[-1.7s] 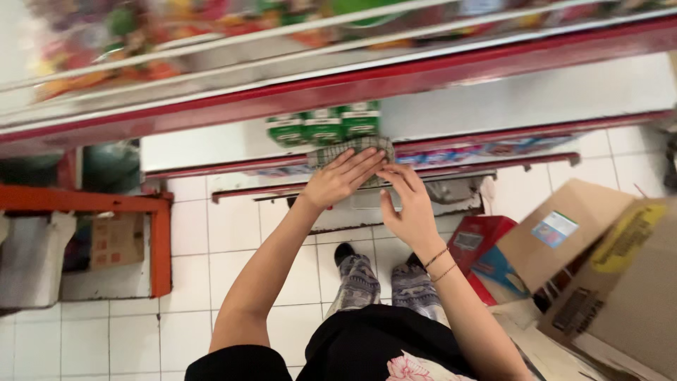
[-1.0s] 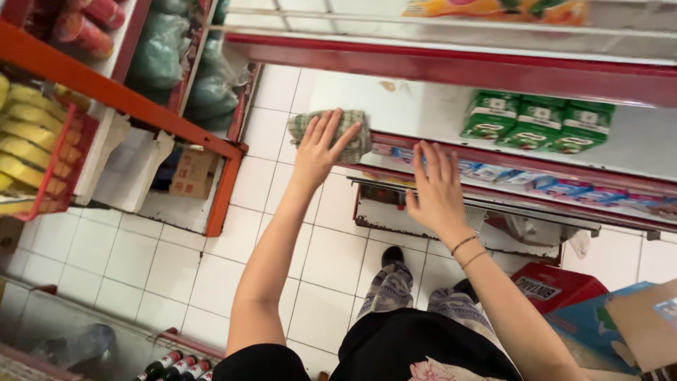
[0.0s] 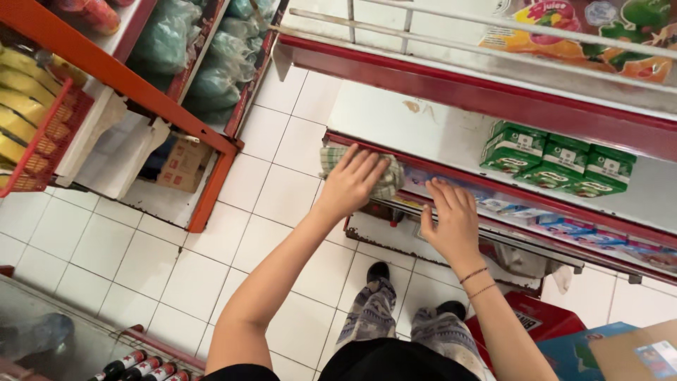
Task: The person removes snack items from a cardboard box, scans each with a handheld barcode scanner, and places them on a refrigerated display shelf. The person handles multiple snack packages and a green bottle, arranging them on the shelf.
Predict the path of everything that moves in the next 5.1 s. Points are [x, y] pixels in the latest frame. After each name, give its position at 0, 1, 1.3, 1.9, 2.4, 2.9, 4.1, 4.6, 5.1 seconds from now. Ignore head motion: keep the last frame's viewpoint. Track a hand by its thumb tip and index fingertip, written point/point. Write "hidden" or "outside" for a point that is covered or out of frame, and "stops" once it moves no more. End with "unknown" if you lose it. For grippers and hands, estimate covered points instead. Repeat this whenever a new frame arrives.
green checkered cloth: [362, 169] [365, 169] [419, 176] [493, 201] [561, 229] [647, 264] outside outside outside
left hand: [367, 177]/[385, 157] [380, 178]/[388, 155] [459, 204]/[474, 181] [519, 222]/[556, 220] [605, 245]/[647, 245] outside outside outside outside
right hand: [428, 206]/[429, 184] [427, 201]/[429, 177] [470, 208]/[472, 195] [524, 259]/[532, 246] [585, 283]/[597, 272] [636, 325]/[653, 315] outside outside outside

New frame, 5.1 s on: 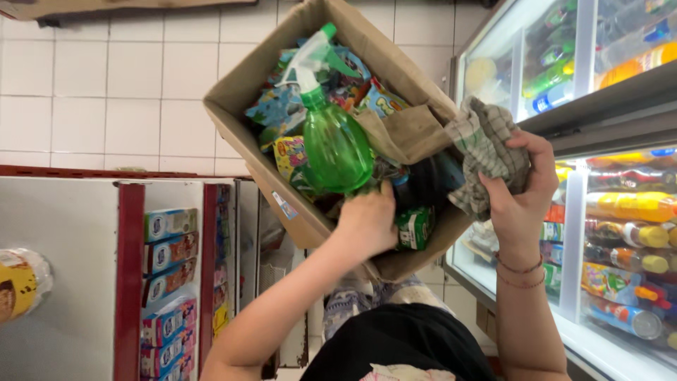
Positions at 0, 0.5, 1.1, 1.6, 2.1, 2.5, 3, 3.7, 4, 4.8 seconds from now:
green checkered cloth: [490, 157] [444, 165] [392, 229] stops
black barcode scanner: [425, 182] [386, 225] [227, 232] [247, 245] [245, 285] [180, 369] outside outside outside outside
green spray bottle: [333, 138] [333, 138] [333, 138] [342, 199] [306, 231] [224, 283] outside outside outside [64, 365]
left hand: [385, 229]/[380, 190] [370, 277]/[365, 226] [281, 257]/[270, 246] [293, 261]/[279, 252] [284, 305]/[278, 246] outside/[227, 302] outside/[158, 363] outside outside [200, 378]/[183, 369]
right hand: [484, 170]/[509, 149] [455, 199]/[448, 188] [380, 198]/[350, 165] [331, 168]/[333, 131] [343, 256]/[344, 240] [287, 316]/[307, 329] outside outside [153, 374]/outside [149, 343]/[119, 357]

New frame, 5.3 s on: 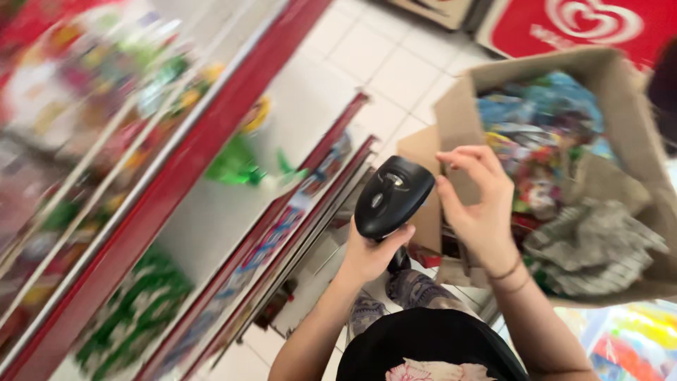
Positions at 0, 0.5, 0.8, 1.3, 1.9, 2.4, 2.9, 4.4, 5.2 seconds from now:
black barcode scanner: [394, 201] [489, 138] [483, 141] [490, 219] [421, 291] [361, 276] [371, 307] [105, 231] [28, 128]
yellow and green jelly snack bag: hidden [489, 180] [516, 140] [510, 145] [448, 164] [379, 194] [372, 190] [208, 50] [86, 13]
left hand: [410, 231]/[405, 212] [498, 168]/[495, 165] [493, 173]/[491, 158] [494, 249]/[482, 155] [443, 314]/[445, 263] [390, 314]/[378, 264] [380, 336]/[363, 302] [175, 263]/[34, 205] [101, 176]/[40, 137]
right hand: [443, 181]/[443, 159] [487, 167]/[495, 140] [515, 156]/[529, 138] [523, 152]/[549, 128] [471, 194]/[462, 166] [401, 217]/[391, 195] [386, 219]/[378, 197] [185, 120]/[161, 52] [112, 30]/outside

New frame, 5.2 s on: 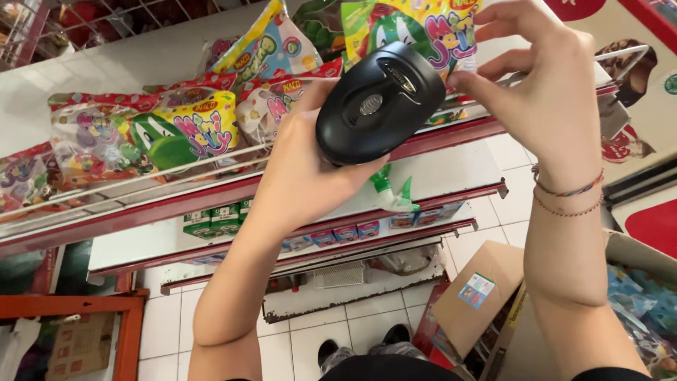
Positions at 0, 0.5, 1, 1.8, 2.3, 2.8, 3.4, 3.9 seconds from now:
black barcode scanner: [379, 106] [474, 154] outside outside outside [585, 314] [493, 294] [485, 318]
yellow and green jelly snack bag: [410, 34] [452, 37] stops
red and white jelly snack bag: hidden hidden hidden [649, 343] outside [638, 373] [569, 296] [544, 295]
left hand: [384, 161]/[376, 113] [486, 195]/[474, 135] outside outside [661, 362]/outside [580, 357]/[600, 337] [506, 332]/[489, 263] [479, 347]/[483, 314]
right hand: [460, 81]/[485, 31] [552, 131]/[600, 90] outside [659, 362]/[667, 358] outside outside [568, 320]/[605, 299] [531, 314]/[558, 295]

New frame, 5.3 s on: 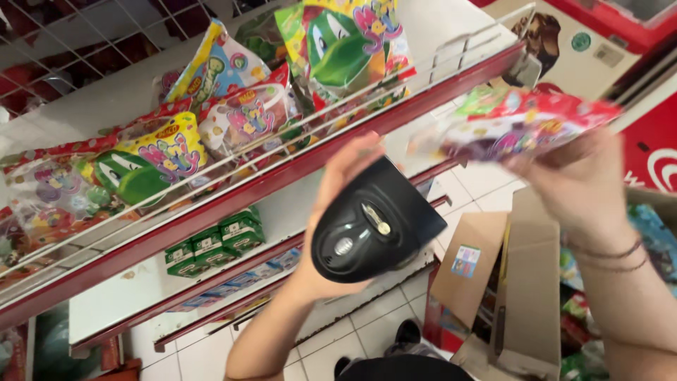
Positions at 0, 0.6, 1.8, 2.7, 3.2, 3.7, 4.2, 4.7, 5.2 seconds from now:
black barcode scanner: [374, 222] [367, 94] [370, 102] [606, 198] [616, 229] [577, 244] [556, 248] [514, 247] [515, 262]
red and white jelly snack bag: [518, 127] outside [437, 56] stops
blue pudding snack bag: [586, 279] [586, 279] [586, 279] [586, 279] [605, 257] outside [645, 282] [601, 260] [608, 249]
left hand: [395, 265]/[367, 153] [404, 129]/[346, 41] [402, 131]/[353, 61] [618, 234]/[613, 215] [623, 260]/[623, 244] [579, 282]/[588, 259] [566, 289]/[582, 253] [535, 288]/[536, 230] [536, 290]/[510, 234]
right hand: [503, 159]/[513, 125] [494, 19]/outside [503, 36]/[498, 36] [621, 247]/[628, 244] [586, 288]/[592, 284] outside outside [668, 287]/[647, 281] [584, 273]/[616, 253]

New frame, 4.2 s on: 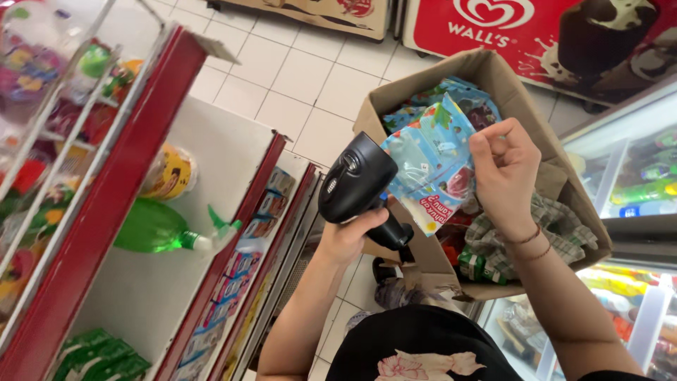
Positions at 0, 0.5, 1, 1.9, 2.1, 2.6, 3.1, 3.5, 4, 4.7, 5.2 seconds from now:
black barcode scanner: [358, 184] [320, 215] [325, 231] [239, 287] [226, 310] outside outside outside outside [195, 351] [385, 187]
blue pudding snack bag: [432, 164] [394, 168] [384, 162] [305, 203] [291, 243] [177, 314] outside outside outside outside hidden
left hand: [385, 214]/[379, 172] [349, 244]/[333, 181] [354, 243]/[306, 208] [277, 308]/[259, 257] [262, 342]/[251, 270] outside outside outside outside [232, 379]/[197, 345] [407, 209]/[403, 205]
right hand: [475, 133]/[478, 139] [448, 155]/[434, 160] [383, 194]/[395, 157] [327, 222]/[333, 201] [316, 244]/[307, 253] [213, 333]/[175, 290] outside outside outside [268, 294]/[252, 284] [428, 172]/[431, 156]

